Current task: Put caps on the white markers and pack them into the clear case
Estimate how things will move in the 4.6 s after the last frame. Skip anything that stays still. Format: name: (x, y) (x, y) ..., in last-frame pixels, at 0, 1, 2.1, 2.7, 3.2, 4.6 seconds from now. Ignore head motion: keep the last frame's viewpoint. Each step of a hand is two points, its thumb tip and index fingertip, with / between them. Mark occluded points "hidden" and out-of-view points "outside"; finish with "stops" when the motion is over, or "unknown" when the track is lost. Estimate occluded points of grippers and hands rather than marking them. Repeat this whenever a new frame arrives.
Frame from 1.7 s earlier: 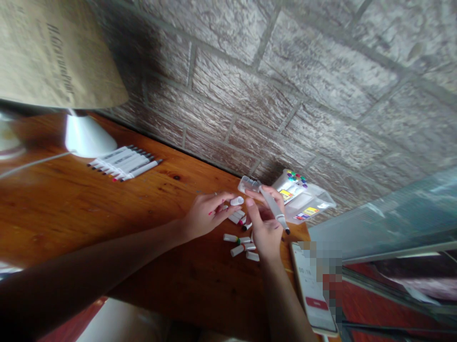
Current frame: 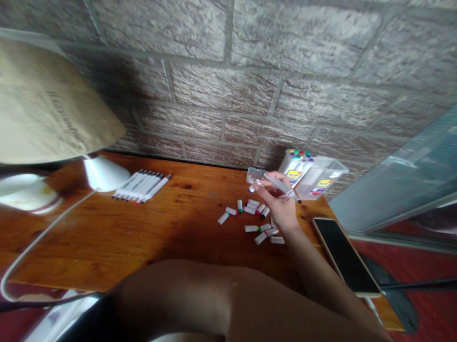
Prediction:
white marker: (282, 187) (283, 188) (269, 192) (277, 183) stops
white marker cap with blue end: (252, 188) (256, 187) (244, 191) (236, 186) stops
right hand: (257, 186)/(268, 176) (257, 188)/(268, 178) (245, 193)/(255, 184) (267, 180)/(259, 186) (268, 179)/(263, 190) (271, 183)/(266, 174)

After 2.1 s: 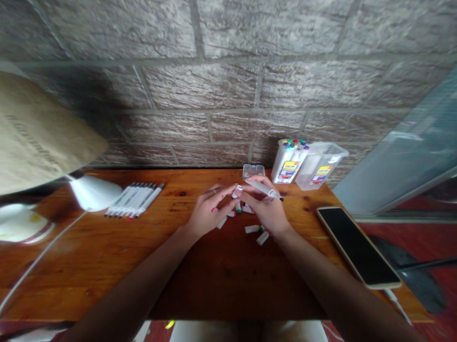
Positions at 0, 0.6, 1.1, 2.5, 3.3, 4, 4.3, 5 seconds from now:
white marker: (264, 189) (271, 178) (274, 177) (272, 179) (278, 186) (267, 186) (265, 187) (273, 179)
white marker cap with blue end: (237, 191) (230, 186) (233, 188) (231, 188) (233, 193) (238, 196) (237, 197) (250, 192)
left hand: (236, 201)/(241, 187) (231, 191)/(231, 185) (234, 194)/(234, 188) (232, 192)/(232, 186) (235, 197)/(236, 191) (239, 202)/(242, 195) stops
right hand: (238, 193)/(249, 182) (259, 177)/(253, 184) (261, 175)/(258, 187) (264, 178)/(259, 170) (258, 179)/(256, 183) (247, 184)/(249, 205) (245, 187)/(247, 206) (253, 181)/(256, 194)

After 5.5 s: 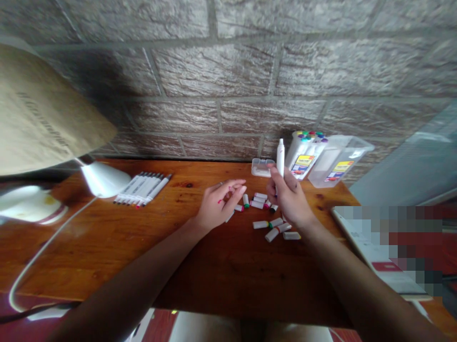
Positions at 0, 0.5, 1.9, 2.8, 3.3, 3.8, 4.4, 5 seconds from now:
white marker: (281, 161) (272, 164) (249, 180) (243, 190) (253, 177) (243, 181) (259, 176) (371, 138)
white marker cap with blue end: (269, 187) (278, 189) (259, 199) (253, 210) hidden hidden (268, 202) hidden
left hand: (243, 190)/(246, 183) (243, 190)/(246, 184) (236, 187)/(245, 186) (239, 189)/(244, 190) (240, 189)/(247, 182) (240, 181)/(248, 180) (243, 180)/(248, 184) (237, 177)/(243, 186)
right hand: (274, 165)/(268, 174) (276, 166)/(268, 171) (252, 179)/(246, 193) (242, 190)/(237, 201) (250, 186)/(246, 180) (245, 187)/(240, 188) (256, 181)/(251, 179) (356, 137)/(356, 141)

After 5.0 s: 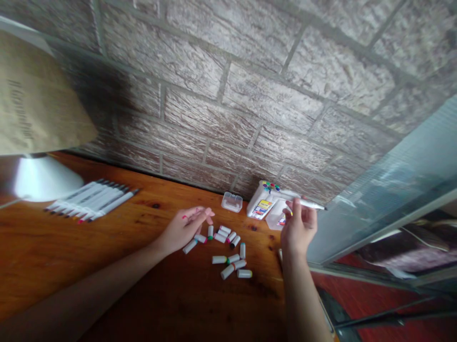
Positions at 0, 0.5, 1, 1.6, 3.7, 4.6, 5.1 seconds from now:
white marker: (304, 202) (304, 199) (304, 185) (288, 181) hidden hidden hidden
clear plastic case lid: (232, 201) (232, 201) (232, 201) (232, 201) (230, 202) (204, 191) (205, 188)
left hand: (211, 210)/(213, 218) (211, 211)/(213, 219) (208, 209)/(211, 219) (209, 211)/(211, 223) (206, 210)/(208, 221) (193, 191)/(196, 185) (190, 190)/(193, 185)
right hand: (296, 200)/(297, 201) (302, 200)/(301, 197) (294, 186)/(292, 189) (285, 176)/(287, 185) (231, 212)/(226, 203) (206, 204)/(199, 195) (220, 196)/(221, 168)

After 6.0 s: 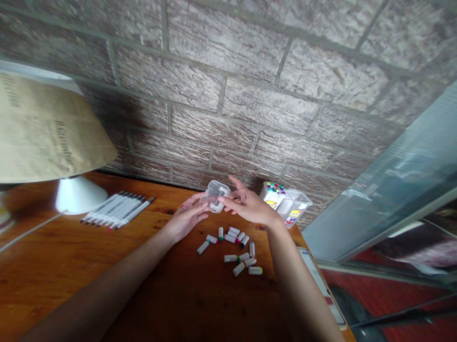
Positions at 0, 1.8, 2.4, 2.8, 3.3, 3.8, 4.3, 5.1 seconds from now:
clear plastic case lid: (218, 196) (266, 179) (249, 180) (236, 181) (235, 179) (234, 174) (240, 175) (236, 184)
clear case filled with markers: (271, 197) (271, 197) (250, 200) (231, 203) (208, 209) (204, 212) (200, 210) (204, 210)
left hand: (208, 205)/(207, 196) (212, 207)/(215, 204) (211, 207)/(214, 204) (213, 209)/(210, 195) (212, 209)/(212, 194) (210, 220)/(213, 203) (214, 213)/(204, 198) (212, 217)/(208, 199)
right hand: (220, 199)/(227, 176) (271, 175)/(266, 185) unknown

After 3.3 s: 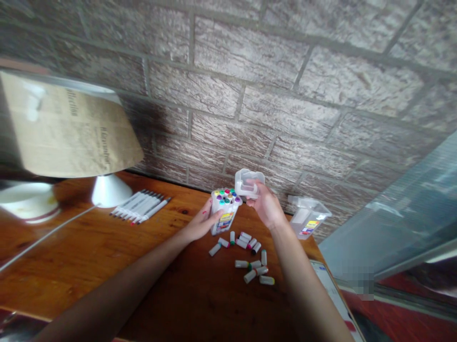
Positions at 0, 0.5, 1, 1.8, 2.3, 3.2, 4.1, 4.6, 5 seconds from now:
clear plastic case lid: (249, 183) (249, 178) (255, 180) (250, 188) (250, 188) (263, 181) (250, 194) stops
left hand: (226, 212)/(225, 197) (224, 222)/(226, 206) (227, 215)/(218, 200) (225, 219)/(221, 202) (223, 213)/(219, 195) (226, 217)/(220, 196) stops
right hand: (253, 181)/(247, 182) (265, 175)/(253, 178) (274, 173)/(254, 167) (256, 181)/(252, 175) (261, 175)/(248, 179) (276, 172)/(265, 171) (243, 201)/(250, 179) (243, 208)/(247, 179) (242, 207)/(246, 176)

